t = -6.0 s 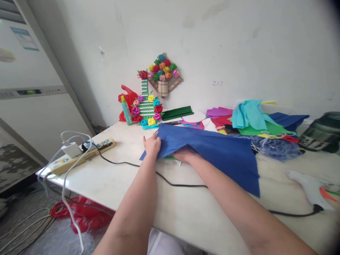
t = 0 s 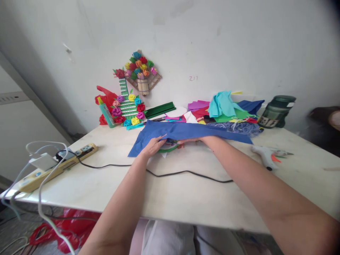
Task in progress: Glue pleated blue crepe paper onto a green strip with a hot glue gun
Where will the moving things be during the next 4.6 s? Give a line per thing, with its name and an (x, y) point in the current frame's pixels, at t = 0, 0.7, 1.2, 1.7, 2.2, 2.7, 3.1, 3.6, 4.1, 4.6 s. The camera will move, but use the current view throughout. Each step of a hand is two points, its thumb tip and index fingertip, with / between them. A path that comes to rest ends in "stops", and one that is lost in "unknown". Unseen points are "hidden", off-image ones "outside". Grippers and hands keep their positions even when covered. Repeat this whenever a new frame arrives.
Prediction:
large dark blue crepe paper sheet: (186, 132) (171, 129) (176, 129) (175, 128) stops
left hand: (166, 139)/(169, 138) (168, 135)/(162, 145) (167, 134)/(165, 139) (167, 132)/(165, 137) (167, 132)/(159, 139) (166, 132)/(161, 140) (166, 132)/(161, 139) (167, 132)/(163, 138) (167, 133)/(157, 139) (167, 131)/(157, 138)
right hand: (177, 133)/(178, 135) (194, 125)/(197, 127) (185, 148)/(185, 146) (180, 142)/(178, 144) (173, 140)/(171, 141) (172, 141)/(171, 141) (169, 143)/(170, 142) (168, 142)/(170, 141) (169, 141)/(171, 141) (168, 152)/(167, 155)

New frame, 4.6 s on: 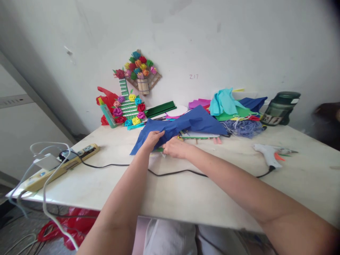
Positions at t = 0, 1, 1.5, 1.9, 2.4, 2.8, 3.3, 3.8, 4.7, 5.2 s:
right hand: (169, 151)/(167, 154) (172, 138)/(171, 139) (166, 144)/(167, 142) (163, 145)/(165, 147) (170, 141)/(169, 143) (168, 142)/(169, 143) (153, 154)/(153, 152) (156, 148)/(153, 151) (168, 141)/(169, 141) unknown

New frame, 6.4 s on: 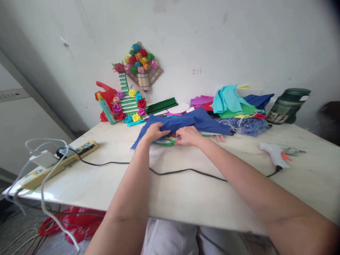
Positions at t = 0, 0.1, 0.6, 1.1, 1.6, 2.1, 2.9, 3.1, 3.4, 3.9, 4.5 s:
left hand: (170, 131)/(161, 132) (171, 131)/(162, 132) (172, 133)/(163, 134) (173, 134)/(165, 135) (172, 133)/(164, 134) (171, 139)/(170, 135) (171, 137)/(170, 135) (171, 138)/(170, 135) (171, 137)/(169, 135) (172, 138)/(170, 135) (175, 134)/(168, 136)
right hand: (175, 142)/(176, 137) (175, 142)/(176, 137) (174, 137)/(175, 136) (179, 139)/(178, 139) (178, 136)/(177, 137) (176, 137)/(176, 136) (187, 136)/(186, 134) (186, 137)/(186, 138) (185, 137)/(185, 137) (181, 133)/(180, 134) (193, 131)/(188, 131)

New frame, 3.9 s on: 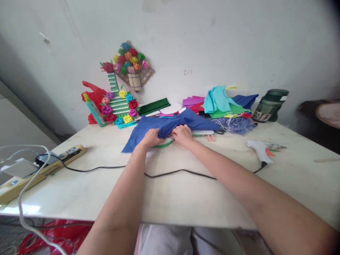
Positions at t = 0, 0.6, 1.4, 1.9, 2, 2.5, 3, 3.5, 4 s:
left hand: (164, 139)/(162, 137) (168, 135)/(161, 138) (166, 131)/(159, 137) stops
right hand: (173, 134)/(173, 135) (185, 131)/(180, 132) (182, 134)/(184, 131) (172, 137)/(171, 133) unknown

